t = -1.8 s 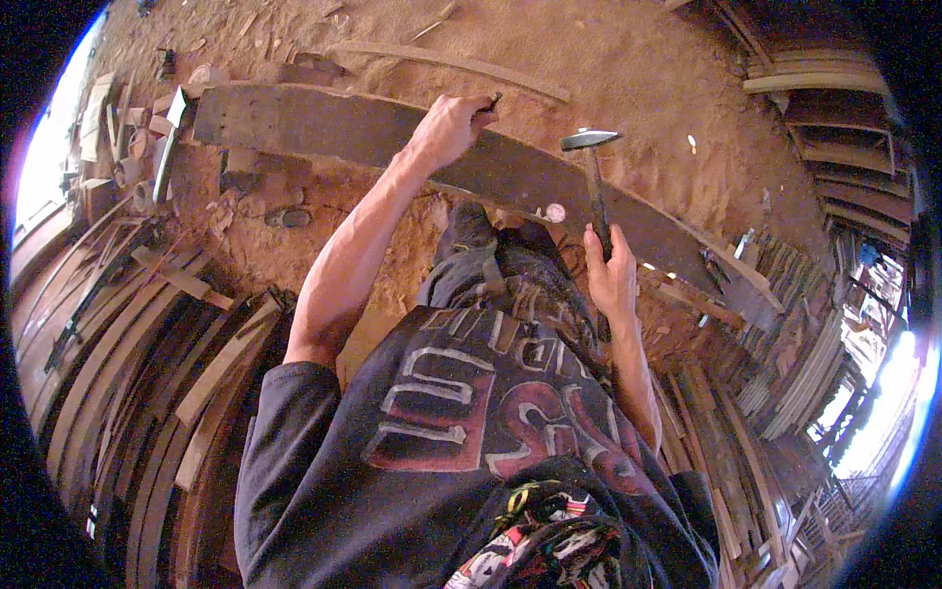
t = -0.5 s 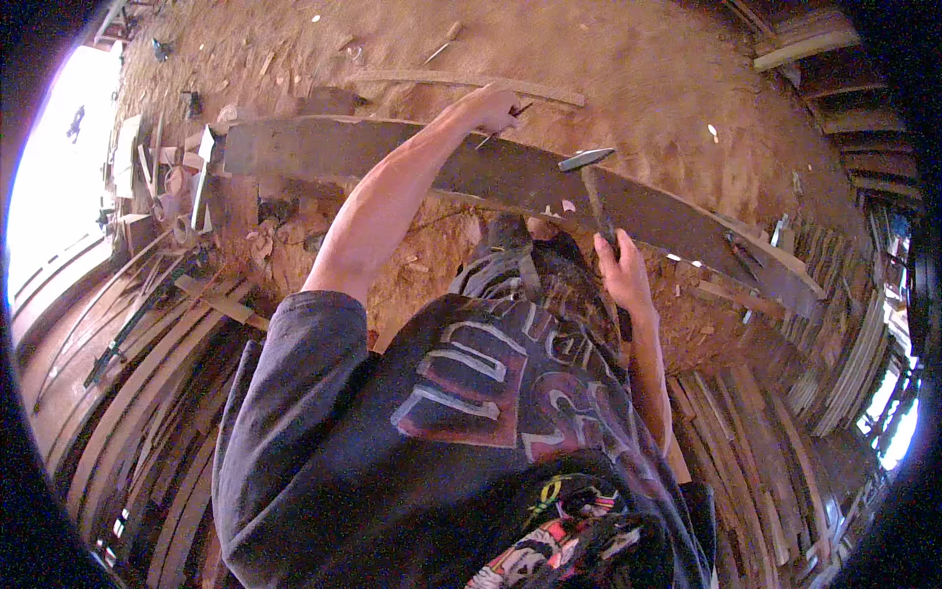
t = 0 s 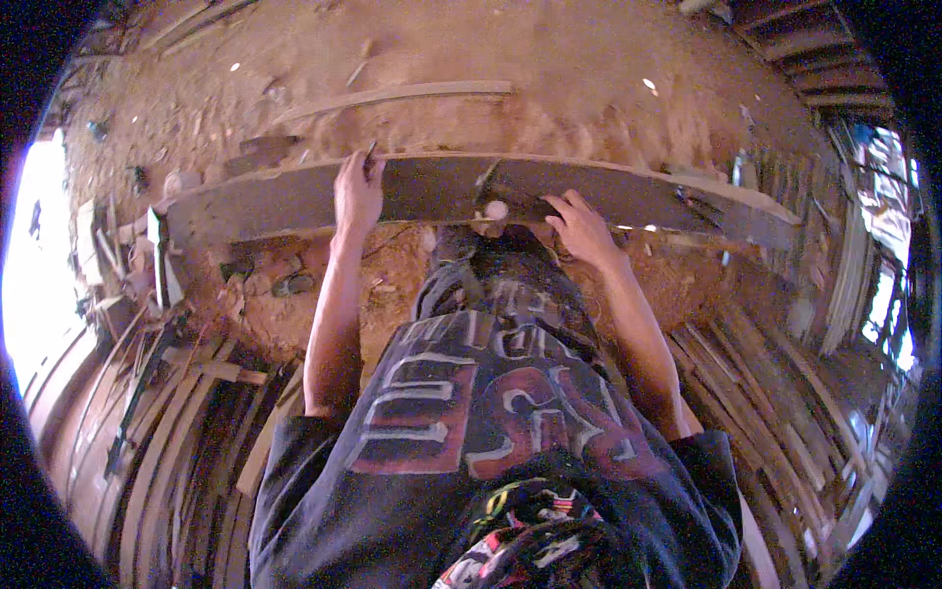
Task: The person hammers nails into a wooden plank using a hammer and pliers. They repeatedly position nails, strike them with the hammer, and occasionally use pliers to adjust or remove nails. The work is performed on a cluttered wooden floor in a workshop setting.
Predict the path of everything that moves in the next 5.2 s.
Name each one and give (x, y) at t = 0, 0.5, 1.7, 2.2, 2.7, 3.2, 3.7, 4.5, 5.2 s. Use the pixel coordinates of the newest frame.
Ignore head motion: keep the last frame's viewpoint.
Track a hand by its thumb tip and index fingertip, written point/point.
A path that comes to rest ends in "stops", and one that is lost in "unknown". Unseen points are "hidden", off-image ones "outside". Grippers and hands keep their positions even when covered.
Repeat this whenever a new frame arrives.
hammer with dark handle: (521, 196) (457, 217) stops
pliers with black and orange handles: (698, 203) (695, 203) (575, 209) (453, 215) (454, 213) (471, 204) (474, 211) (498, 216) (603, 129)
long steel nail: (368, 158) (377, 188) (302, 186) (298, 168) (324, 177) (333, 176) (340, 173) (344, 155) (354, 164)
left hand: (380, 161)/(369, 151) (382, 187)/(376, 182) (313, 175)/(302, 173) (300, 165)/(289, 164) (322, 173)/(314, 175) (332, 170)/(324, 173) (342, 168)/(331, 167) (346, 154)/(334, 155) (361, 172)/(346, 160)
right hand: (549, 218)/(550, 195) (695, 225)/(708, 196) (595, 241)/(589, 236) (471, 236)/(469, 226) (464, 214)/(452, 219) (480, 207)/(475, 210) (465, 210)/(463, 205) (499, 240)/(503, 208) (613, 162)/(606, 153)

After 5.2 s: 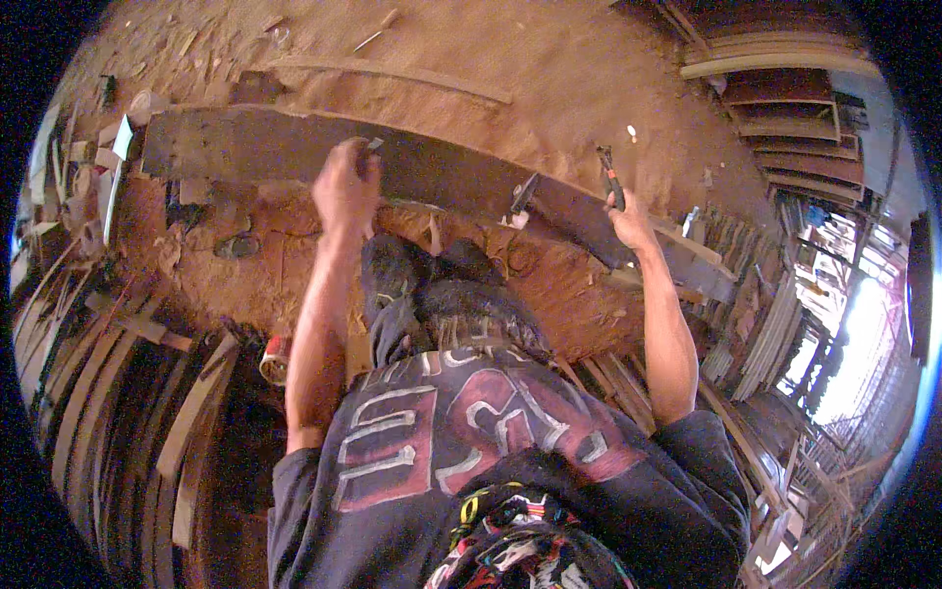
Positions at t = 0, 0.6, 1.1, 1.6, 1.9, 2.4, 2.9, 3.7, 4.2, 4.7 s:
hammer with dark handle: (559, 222) (559, 222) (484, 200) (381, 152) (407, 178) (483, 205) (484, 205) (483, 162) (459, 129) (459, 109)
pliers with black and orange handles: (612, 183) (575, 198) (562, 201) stops
long steel nail: (368, 147) (408, 172) (385, 175) (312, 201) (305, 193) (352, 128) (366, 128) (383, 142) stops
left hand: (373, 159)/(360, 140) (407, 174)/(416, 147) (390, 177)/(399, 151) (318, 205)/(313, 192) (308, 190)/(309, 178) (369, 130)/(362, 124) (381, 130)/(373, 129) (390, 139)/(392, 134) (395, 143)/(396, 135) (394, 147)/(395, 137)
right hand: (613, 214)/(609, 205) (571, 215)/(578, 199) (525, 240)/(530, 223) (429, 186)/(431, 165) (455, 216)/(457, 197) (514, 254)/(522, 237) (512, 256)/(521, 239) (498, 226)/(507, 206) (490, 188)/(498, 153) (484, 202)/(489, 162)

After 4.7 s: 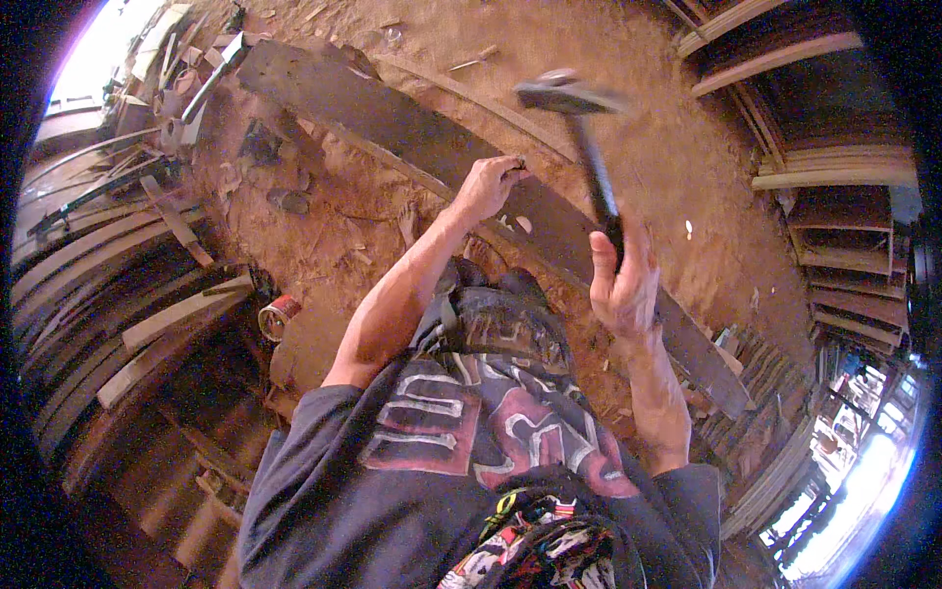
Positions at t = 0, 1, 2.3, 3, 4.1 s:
hammer with dark handle: (592, 159) (575, 195) (601, 236) (592, 225) (594, 223)
long steel nail: (514, 169) (510, 175) (472, 170) (517, 163) (522, 177)
left hand: (521, 176)/(524, 168) (521, 180)/(520, 173) (471, 184)/(469, 176) (523, 163)/(517, 159) (523, 182)/(531, 178)
right hand: (593, 234)/(606, 205) (587, 242)/(605, 231) (559, 256)/(574, 266) (555, 246)/(571, 256) (572, 266)/(573, 268)

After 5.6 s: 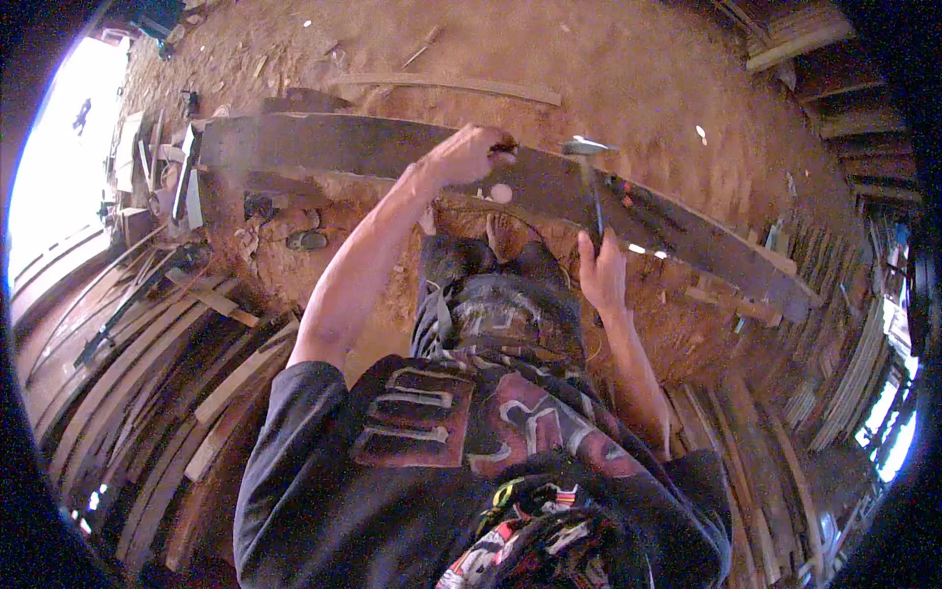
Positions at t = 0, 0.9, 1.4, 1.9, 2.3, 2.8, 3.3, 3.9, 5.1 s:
hammer with dark handle: (593, 188) (633, 206) (624, 213) (614, 204) (565, 207) (586, 209) stops
pliers with black and orange handles: (642, 208) (642, 208) (642, 208) (642, 208) (642, 208) (642, 208) (633, 209) (640, 207) (499, 182)
long steel nail: (500, 150) (494, 171) (485, 177) (422, 199) (418, 192) (399, 200) (424, 170) (435, 190) (351, 144)
left hand: (516, 158)/(512, 150) (551, 175)/(541, 186) (548, 187)/(532, 195) (474, 175)/(459, 160) (472, 171)/(463, 164) (459, 181)/(446, 177) (463, 158)/(466, 149) (490, 180)/(494, 164) (399, 115)/(391, 115)
right hand: (583, 234)/(595, 228) (609, 233)/(626, 224) (600, 232)/(618, 222) (598, 243)/(612, 237) (588, 252)/(597, 230) (636, 232)/(654, 214) (644, 231)/(658, 207) (649, 227)/(664, 206) (511, 243)/(508, 217)

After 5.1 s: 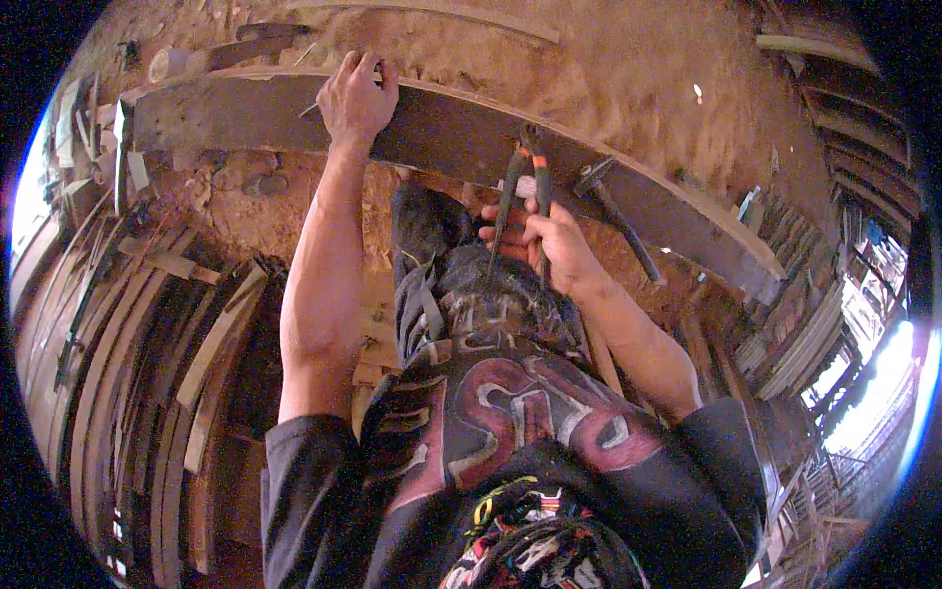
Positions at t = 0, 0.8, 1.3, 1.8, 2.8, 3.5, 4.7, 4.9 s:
pliers with black and orange handles: (527, 180) (525, 165) (538, 146) (555, 129) (533, 178) (539, 201) (525, 184) (524, 191)
long steel nail: (324, 100) (328, 112) (328, 116) (323, 130) (329, 117) (328, 99) (381, 129) (381, 129)
left hand: (386, 62)/(375, 60) (396, 73)/(384, 74) (396, 80)/(387, 81) (397, 95)/(388, 94) (399, 80)/(390, 80) (400, 70)/(390, 65) (516, 183)/(510, 183) (520, 189)/(532, 195)
right hand: (525, 236)/(523, 206) (563, 226)/(531, 192) (587, 185)/(540, 163) (596, 155)/(539, 169) (536, 201)/(531, 202) (538, 231)/(543, 227) (518, 213)/(509, 207) (511, 217)/(501, 220)

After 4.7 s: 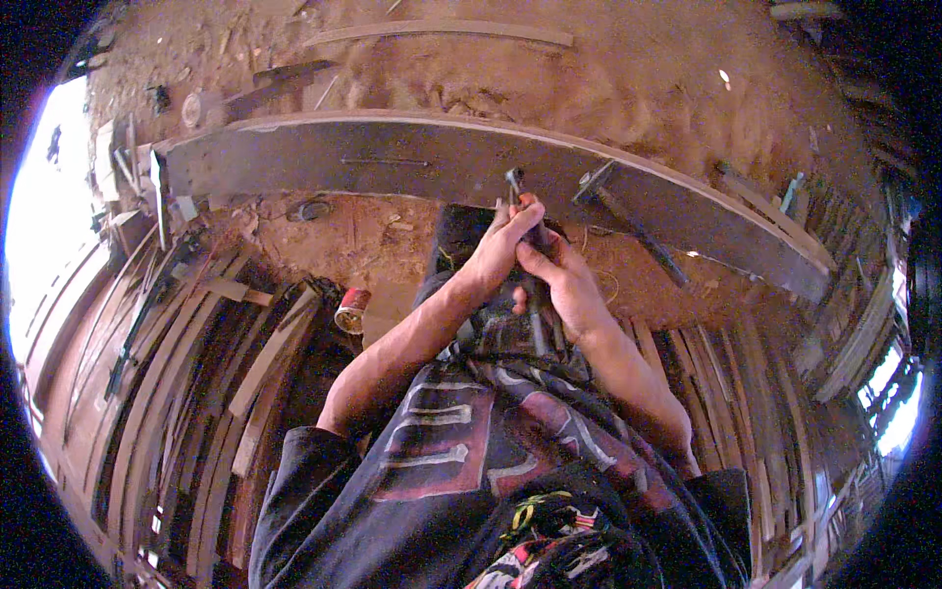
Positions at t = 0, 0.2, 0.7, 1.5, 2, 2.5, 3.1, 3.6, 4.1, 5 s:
pliers with black and orange handles: (527, 211) (530, 225) (520, 213) (520, 208) (517, 209) (518, 206) (512, 213) (510, 213) (514, 212) (504, 209)
left hand: (528, 206)/(526, 205) (535, 211)/(549, 215) (513, 201)/(533, 210) (508, 194)/(529, 206) (507, 191)/(526, 205) (505, 189)/(525, 205) (505, 184)/(519, 209) (502, 188)/(520, 212) (511, 184)/(525, 218) (510, 184)/(525, 222)
right hand: (525, 239)/(520, 232) (518, 243)/(511, 246) (527, 230)/(510, 238) (542, 222)/(525, 249) (535, 228)/(520, 256) (539, 210)/(519, 241) (516, 222)/(504, 234) (532, 253)/(506, 282) (528, 241)/(494, 271) (507, 231)/(486, 267)

